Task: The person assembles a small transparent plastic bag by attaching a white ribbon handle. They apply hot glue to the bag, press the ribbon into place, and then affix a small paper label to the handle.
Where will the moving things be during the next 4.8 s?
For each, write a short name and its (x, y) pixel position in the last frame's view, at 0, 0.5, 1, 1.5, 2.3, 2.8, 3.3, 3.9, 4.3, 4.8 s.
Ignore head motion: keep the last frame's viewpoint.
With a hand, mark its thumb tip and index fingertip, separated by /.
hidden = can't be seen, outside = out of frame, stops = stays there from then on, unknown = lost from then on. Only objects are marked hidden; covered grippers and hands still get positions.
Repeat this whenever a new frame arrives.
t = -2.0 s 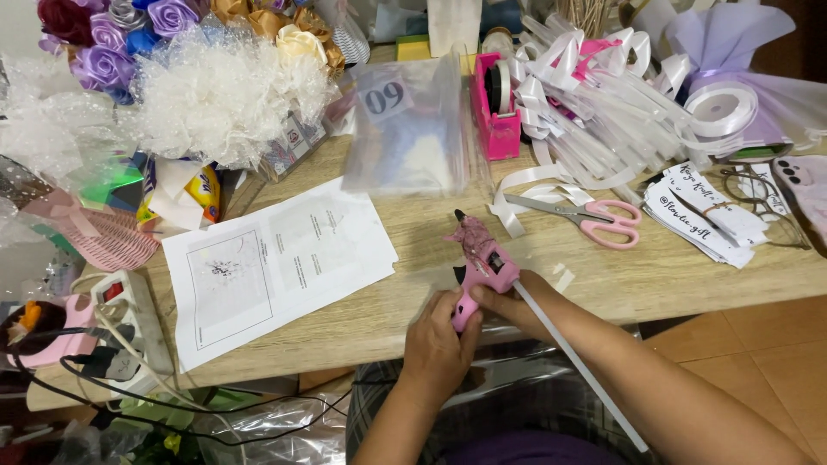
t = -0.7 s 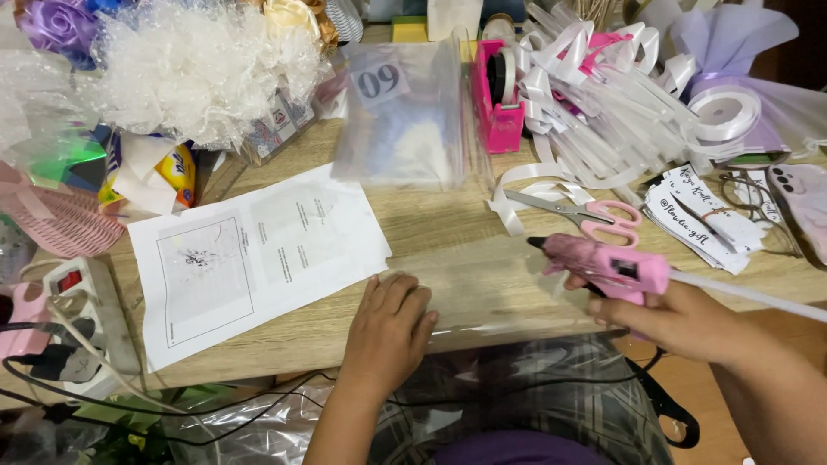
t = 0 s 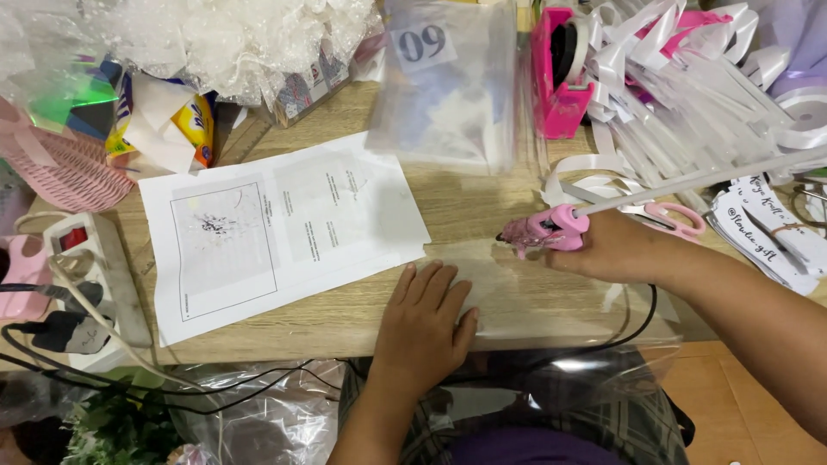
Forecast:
pink hot glue gun: (549, 230) (546, 232) (548, 234) (553, 244) (546, 236) (554, 248) (552, 235) (600, 226) (587, 232) (588, 233)
right hand: (541, 259)/(530, 239) (531, 261)/(524, 239) (537, 264)/(528, 241) (542, 273)/(553, 262) (548, 278)/(548, 251) (558, 294)/(565, 268) (555, 277)/(558, 249) (586, 262)/(596, 261) (578, 258)/(559, 234) (576, 261)/(562, 234)

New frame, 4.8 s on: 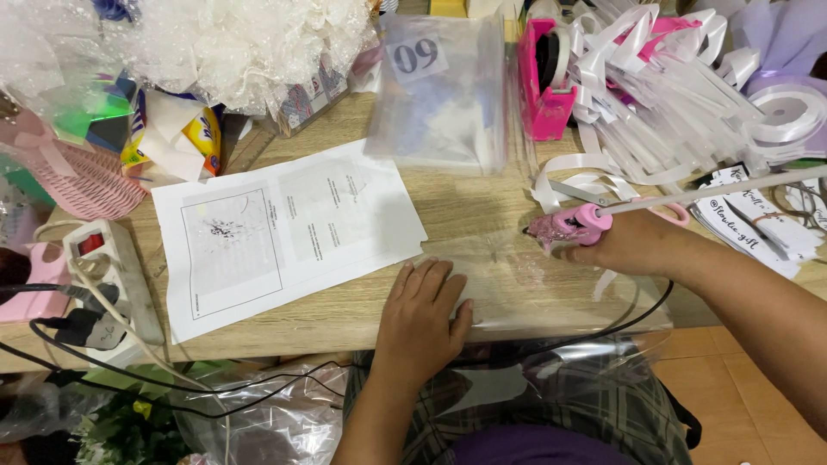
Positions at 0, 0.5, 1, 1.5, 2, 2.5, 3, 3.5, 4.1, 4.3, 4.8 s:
pink hot glue gun: (572, 227) (575, 232) (577, 237) (568, 221) (571, 221) (568, 223) (574, 236) (577, 233) (574, 241) (575, 241) (597, 214)
right hand: (561, 254)/(549, 230) (562, 260)/(562, 242) (567, 266)/(558, 245) (558, 249)/(573, 246) (562, 254)/(568, 248) (557, 253)/(543, 227) (561, 265)/(568, 256) (563, 267)/(551, 240) (559, 271)/(570, 264) (561, 272)/(562, 255) (571, 244)/(574, 253)

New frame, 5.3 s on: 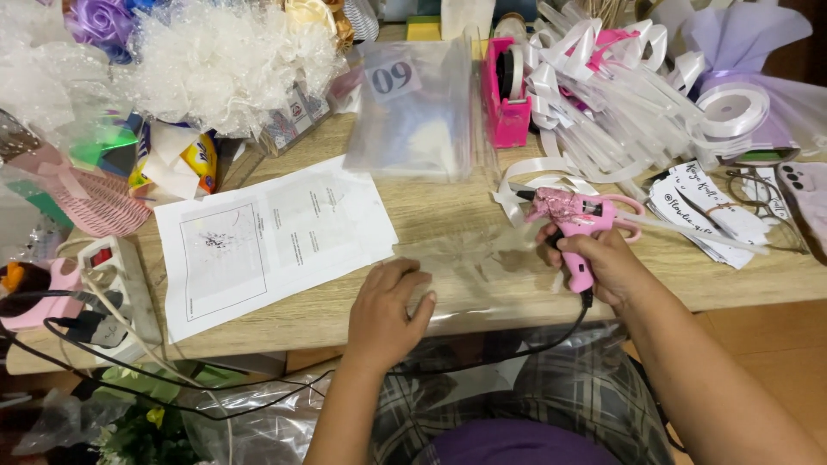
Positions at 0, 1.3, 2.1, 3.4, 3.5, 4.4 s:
pink hot glue gun: (575, 220) (583, 227) (158, 296) (202, 292) stops
short white ribbon strip: (517, 169) (517, 169) (517, 169) (517, 169) (517, 192) (433, 251)
left hand: (431, 295)/(427, 279) (593, 288)/(577, 287) (214, 318)/(223, 330) (410, 254)/(404, 229) (412, 254)/(404, 229) (447, 267)/(443, 273)
right hand: (554, 244)/(548, 228) (597, 233)/(544, 232) (588, 257)/(527, 255) (538, 213)/(540, 196) (520, 218)/(523, 192) (459, 251)/(461, 215)

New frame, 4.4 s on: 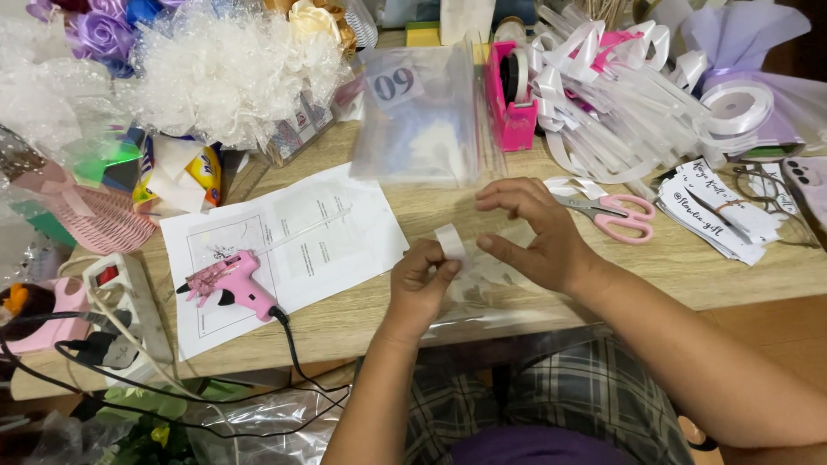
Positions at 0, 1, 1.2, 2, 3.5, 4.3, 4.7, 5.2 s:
short white ribbon strip: (451, 240) (483, 239) (481, 243) (484, 231) (472, 223) (470, 223) (463, 228) (464, 227)
left hand: (460, 259)/(457, 265) (453, 267)/(453, 265) (450, 263)/(449, 260) (455, 268)/(453, 260) (453, 262)/(453, 258) (456, 261)/(454, 258) (457, 265)/(447, 245) (447, 267)/(464, 269)
right hand: (474, 240)/(475, 206) (524, 247)/(492, 225) (516, 261)/(499, 229) (503, 254)/(502, 249) (508, 266)/(495, 257) (477, 270)/(473, 254) (473, 261)/(477, 233) (478, 258)/(476, 226)

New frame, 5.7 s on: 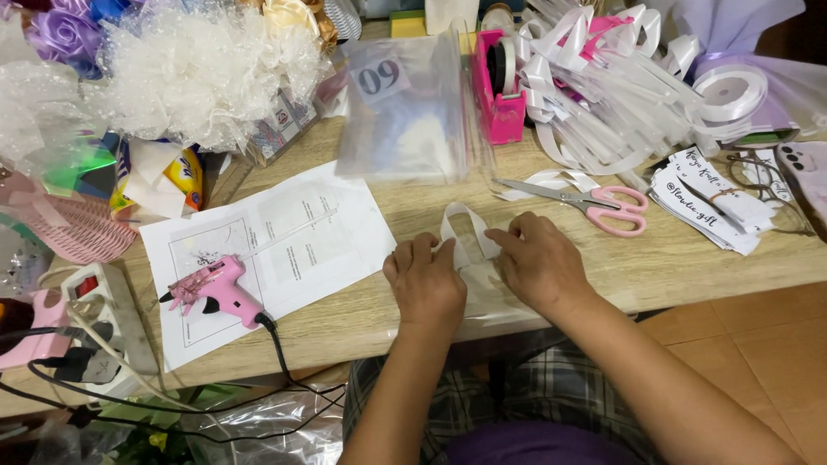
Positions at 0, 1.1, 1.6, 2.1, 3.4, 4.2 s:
left hand: (440, 256)/(453, 245) (512, 276)/(451, 248) (511, 281)/(451, 247) (509, 284)/(453, 249) (503, 288)/(455, 255) (501, 293)/(447, 251)
right hand: (505, 252)/(496, 237) (486, 273)/(482, 241) (495, 269)/(493, 216) (496, 278)/(487, 224) (486, 262)/(492, 250) (488, 259)/(494, 236)

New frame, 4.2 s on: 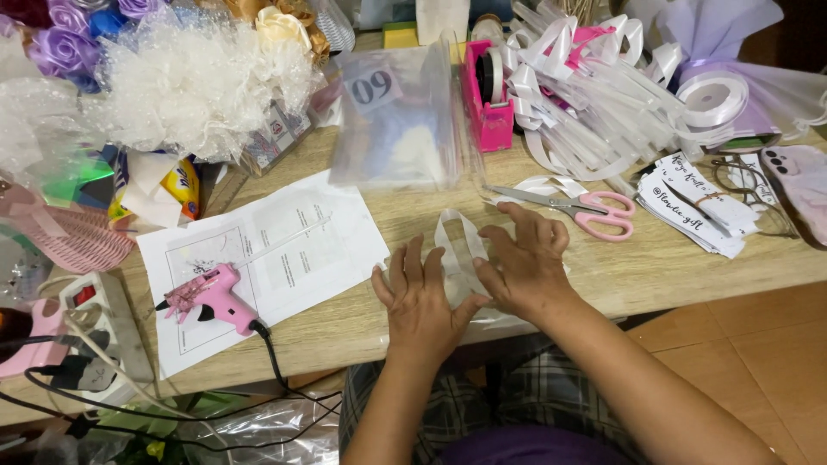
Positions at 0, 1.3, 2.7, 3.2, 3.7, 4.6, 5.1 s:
left hand: (490, 296)/(439, 255) (465, 284)/(454, 269) (439, 286)/(422, 248) (430, 287)/(411, 247) stops
right hand: (479, 263)/(485, 241) (495, 261)/(487, 244) (483, 279)/(459, 258) (474, 268)/(461, 262) (472, 266)/(463, 269) (472, 276)/(449, 253) (481, 273)/(447, 253)

